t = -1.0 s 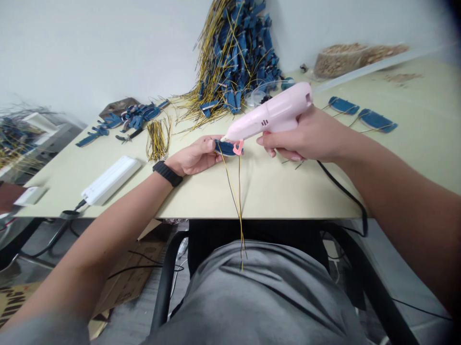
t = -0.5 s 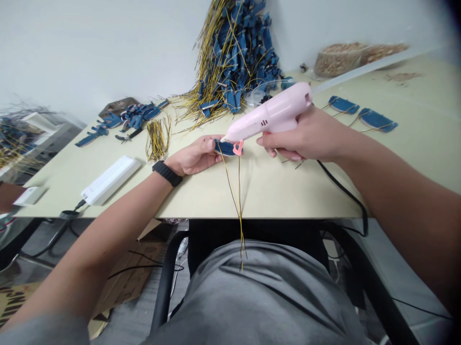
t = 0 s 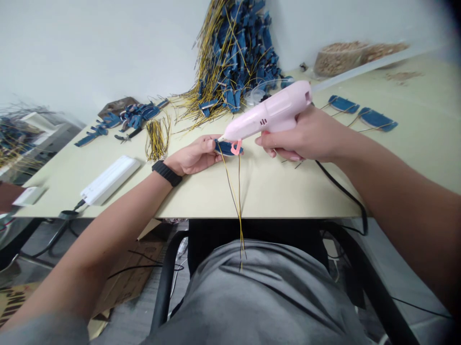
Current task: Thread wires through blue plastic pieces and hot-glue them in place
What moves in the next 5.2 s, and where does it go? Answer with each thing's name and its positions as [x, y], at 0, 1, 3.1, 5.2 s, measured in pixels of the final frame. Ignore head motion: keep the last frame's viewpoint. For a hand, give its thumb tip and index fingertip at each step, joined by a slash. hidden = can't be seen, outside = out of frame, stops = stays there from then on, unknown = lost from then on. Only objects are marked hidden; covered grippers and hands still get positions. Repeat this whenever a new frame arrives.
pink hot glue gun: [274, 113] [276, 112] hidden outside

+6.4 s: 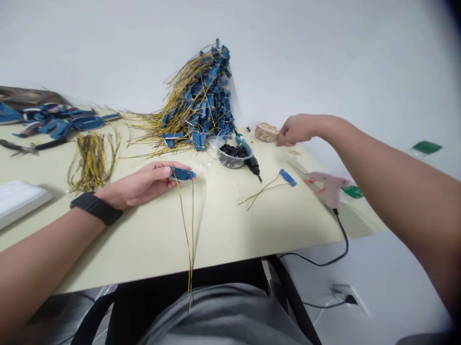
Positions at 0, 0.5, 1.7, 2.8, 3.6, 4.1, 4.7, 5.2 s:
blue plastic piece with wires: [182, 174] [181, 174] [177, 168] [177, 165] [172, 177] [174, 146] [226, 127] [261, 154]
blue plastic piece with wires: [287, 177] [288, 177] outside [207, 21] hidden hidden hidden hidden
left hand: [176, 168]/[186, 170] [179, 169]/[184, 170] [168, 165]/[183, 167] [165, 161]/[183, 164] [158, 174]/[180, 170] [168, 126]/[188, 142] [237, 102]/[238, 130] [265, 129]/[260, 157]
right hand: [277, 143]/[285, 144] [289, 175]/[298, 177] [209, 16]/[215, 5] unknown

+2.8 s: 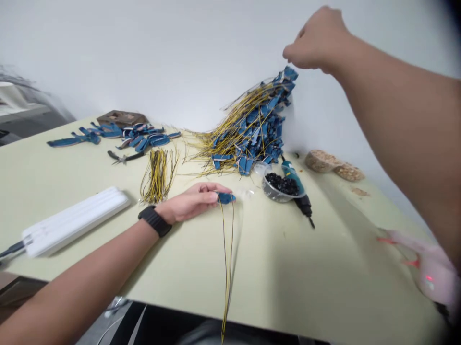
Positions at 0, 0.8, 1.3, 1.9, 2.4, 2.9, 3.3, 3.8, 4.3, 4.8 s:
blue plastic piece with wires: [226, 198] [222, 212] [231, 186] [286, 170] [321, 201] [337, 205] [343, 214] [334, 210] [330, 208] [329, 208]
left hand: [219, 197]/[229, 195] [217, 220]/[227, 202] [237, 178]/[239, 175] [311, 154]/[293, 166] [335, 178]/[315, 197] [361, 191]/[318, 198] [366, 231]/[336, 217] [341, 230]/[323, 209] [333, 224]/[320, 209] [331, 222]/[325, 203]

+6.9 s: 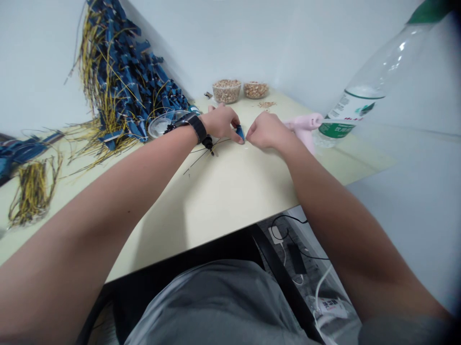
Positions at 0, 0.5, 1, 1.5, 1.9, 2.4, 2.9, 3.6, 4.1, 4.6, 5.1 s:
blue plastic piece with wires: [241, 133] [241, 134] [240, 133] [242, 131] [245, 129] [246, 125] [244, 124] [241, 128] stops
left hand: [243, 144]/[239, 129] [242, 144]/[240, 129] [242, 143]/[239, 129] [245, 143]/[241, 130] [246, 139]/[240, 128] [248, 136]/[242, 128] [246, 134]/[240, 117] [116, 129]/[116, 123] [58, 137]/[55, 157] [77, 166]/[60, 172] [69, 184]/[39, 185]
right hand: [252, 140]/[247, 142] [249, 139]/[246, 143] [249, 140]/[247, 145] [256, 137]/[252, 139] [253, 137]/[253, 131] [255, 140]/[252, 137] [254, 138]/[250, 139] [169, 141]/[158, 147] [173, 150]/[165, 154] [169, 156]/[162, 157] [165, 163]/[160, 164]

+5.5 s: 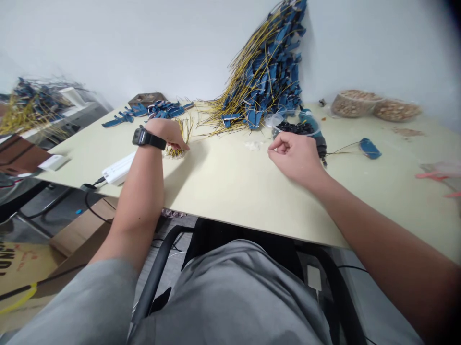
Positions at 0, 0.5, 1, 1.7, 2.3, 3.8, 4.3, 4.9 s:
yellow wire: hidden hidden [183, 85] [244, 157] [244, 157] [246, 168] [252, 158] [255, 153]
left hand: [188, 151]/[173, 146] [172, 147]/[172, 148] [166, 82]/[166, 90] [223, 119]/[224, 121] [220, 119]/[221, 121] [248, 173]/[247, 171] [250, 159]/[249, 158] [258, 155]/[251, 157]
right hand: [273, 153]/[272, 153] [273, 154]/[271, 154] [273, 153]/[272, 153] [276, 152]/[273, 151] [273, 153]/[271, 151] [263, 176]/[257, 148] [259, 165]/[258, 157] [262, 154]/[259, 158]

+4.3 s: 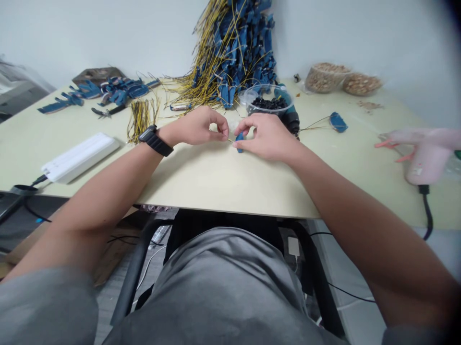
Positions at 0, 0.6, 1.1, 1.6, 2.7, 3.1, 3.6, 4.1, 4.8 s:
yellow wire: [227, 140] [229, 134] [238, 127] [242, 131] [239, 136] [234, 138] stops
blue plastic piece: [240, 143] [240, 146] [241, 139] [239, 141] [235, 145] [230, 148] stops
left hand: [225, 140]/[224, 140] [232, 135]/[226, 139] [250, 156]/[245, 126] [248, 159]/[239, 133] [240, 164]/[235, 138] [236, 166]/[231, 142] [236, 166]/[231, 141] [234, 166]/[228, 142] [233, 165]/[227, 142]
right hand: [235, 147]/[233, 139] [237, 135]/[234, 140] [248, 127]/[240, 131] [246, 133]/[241, 134] [240, 138]/[237, 143] [235, 139]/[231, 143] [237, 139]/[232, 143] stops

